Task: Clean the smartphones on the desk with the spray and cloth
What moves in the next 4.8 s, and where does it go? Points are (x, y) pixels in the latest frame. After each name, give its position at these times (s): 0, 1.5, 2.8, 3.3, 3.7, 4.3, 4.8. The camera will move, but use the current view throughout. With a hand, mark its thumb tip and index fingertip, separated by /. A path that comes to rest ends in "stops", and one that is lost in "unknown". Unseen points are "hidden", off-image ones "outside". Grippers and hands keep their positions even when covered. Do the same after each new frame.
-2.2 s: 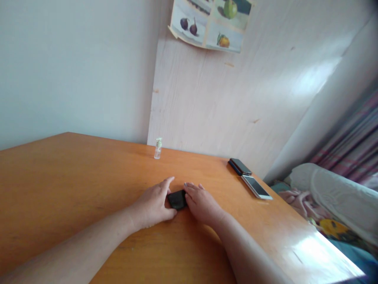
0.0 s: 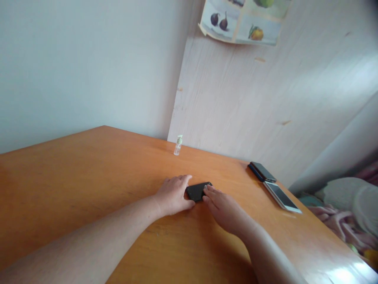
right hand: (205, 198)/(201, 192) (202, 193)/(198, 186) (203, 198)/(199, 190) (207, 204)/(202, 199) (199, 208)/(192, 198) (203, 200)/(196, 190) (201, 195)/(194, 187)

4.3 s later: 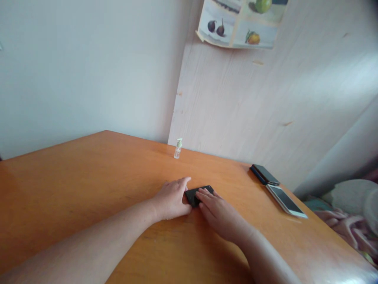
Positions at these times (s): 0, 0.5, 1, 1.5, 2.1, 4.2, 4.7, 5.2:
black smartphone: (199, 195) (194, 196) (195, 196) (204, 194) (201, 190) (294, 198) (289, 195) (295, 198)
small grey cloth: hidden hidden hidden (215, 196) hidden (220, 206) stops
left hand: (189, 206)/(191, 180) (189, 206)/(191, 179) (189, 205)/(191, 181) (193, 204)/(192, 185) (196, 196)/(188, 181) (198, 203)/(194, 195) (197, 204)/(194, 196) (200, 205)/(195, 197)
right hand: (202, 204)/(195, 194) (200, 199)/(194, 191) (200, 196)/(195, 187) (218, 198)/(214, 199) (211, 193)/(209, 201) (305, 205)/(302, 209) (303, 201)/(300, 201) unknown

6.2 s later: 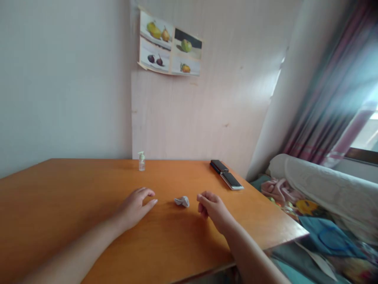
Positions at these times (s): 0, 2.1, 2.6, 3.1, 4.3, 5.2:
right hand: (198, 196)/(201, 203) outside unknown

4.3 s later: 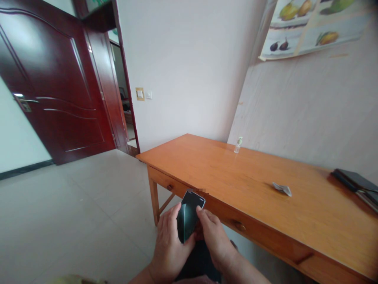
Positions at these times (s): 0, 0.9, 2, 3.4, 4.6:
smartphone with timer display: (190, 215) (189, 215) (192, 215) (120, 230) outside
left hand: (189, 229)/(179, 206) (189, 230)/(180, 205) (195, 232)/(182, 205) (124, 239)/(108, 229) outside
right hand: (197, 209)/(194, 221) (205, 208)/(191, 216) (208, 206)/(196, 213) (193, 218)/(188, 223) (187, 222)/(184, 227)

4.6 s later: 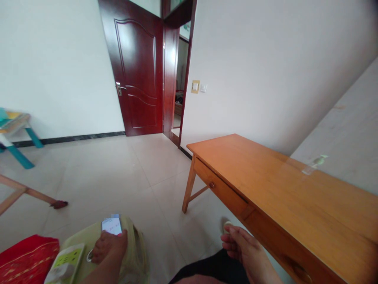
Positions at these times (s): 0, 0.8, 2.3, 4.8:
small clear spray bottle: (314, 165) (314, 165) (309, 156) (313, 156)
left hand: (127, 228)/(111, 231) (213, 184)/(205, 170) (308, 167)/(303, 164) outside
right hand: (233, 228)/(225, 230) (289, 223)/(273, 237) outside outside

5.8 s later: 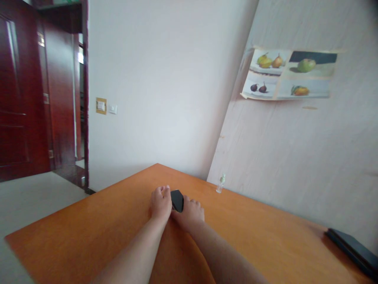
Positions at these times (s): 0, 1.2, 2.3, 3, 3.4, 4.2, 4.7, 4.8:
black smartphone: (177, 200) hidden (177, 196) (177, 196) (165, 212) (150, 214) (139, 208) (139, 208)
dark smartphone: (356, 248) (354, 243) (235, 213) (175, 179) (161, 181) (152, 186) stops
right hand: (174, 211)/(185, 202) (349, 253)/outside (240, 229)/(243, 212) (176, 187)/(181, 183) (160, 193)/(162, 189) (172, 206)/(170, 203) outside outside

